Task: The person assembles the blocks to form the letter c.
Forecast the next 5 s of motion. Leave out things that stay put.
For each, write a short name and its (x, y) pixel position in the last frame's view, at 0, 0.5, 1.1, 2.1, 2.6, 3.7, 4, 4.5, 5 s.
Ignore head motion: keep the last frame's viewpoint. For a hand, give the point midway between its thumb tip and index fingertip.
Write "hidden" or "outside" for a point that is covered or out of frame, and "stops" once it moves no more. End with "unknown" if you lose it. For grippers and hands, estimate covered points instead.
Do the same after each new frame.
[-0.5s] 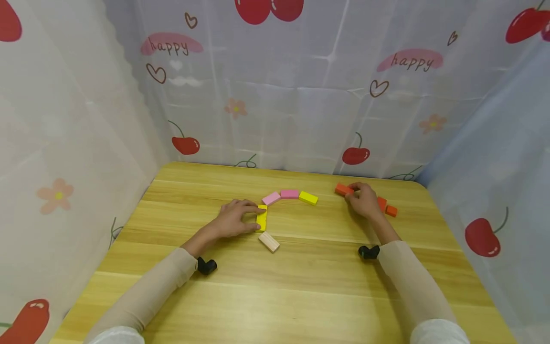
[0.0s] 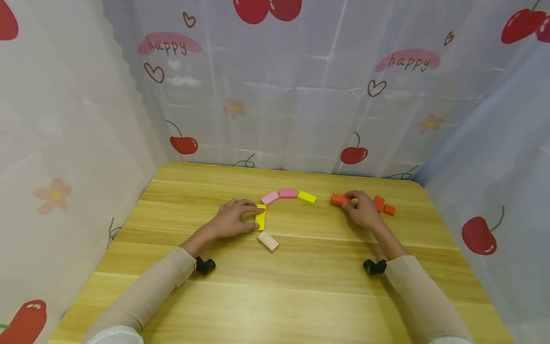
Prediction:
orange rectangular block: (340, 200) (339, 208) (333, 221) (313, 236) (303, 244) (290, 248) stops
right hand: (346, 200) (345, 209) (339, 222) (319, 236) (308, 242) (296, 249) (295, 250) (295, 249) (312, 241)

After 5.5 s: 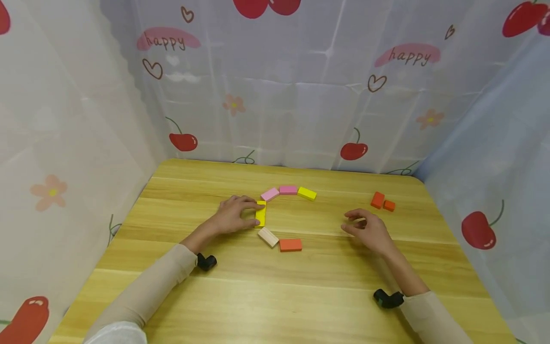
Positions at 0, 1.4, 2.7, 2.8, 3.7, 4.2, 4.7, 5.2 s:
orange rectangular block: (377, 200) (378, 200) (374, 202) (374, 203) (357, 217) (348, 222) (339, 229) (328, 237)
right hand: (346, 221) (380, 201) (382, 204) (381, 205) (365, 218) (356, 222) (347, 228) (335, 235)

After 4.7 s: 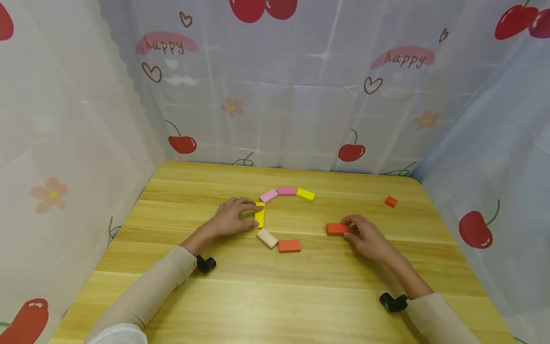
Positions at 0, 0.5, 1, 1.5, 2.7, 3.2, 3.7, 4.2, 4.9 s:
orange rectangular block: (337, 229) (326, 237) (318, 241) (312, 240) stops
right hand: (345, 228) (333, 236) (325, 237) (319, 237) (337, 226) (366, 213) (396, 201) stops

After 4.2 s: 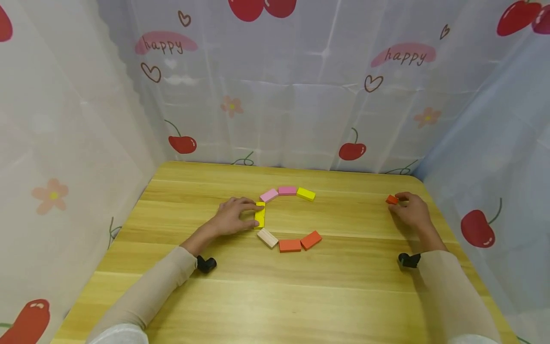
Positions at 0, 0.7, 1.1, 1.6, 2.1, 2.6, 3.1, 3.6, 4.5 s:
small orange cube: (392, 200) (392, 201) (392, 203) (384, 206) (371, 210) (359, 215) (344, 220) (334, 223) (321, 226)
right hand: (396, 200) (396, 203) (397, 204) (389, 207) (374, 211) (364, 216) (350, 220) (339, 223) (326, 227)

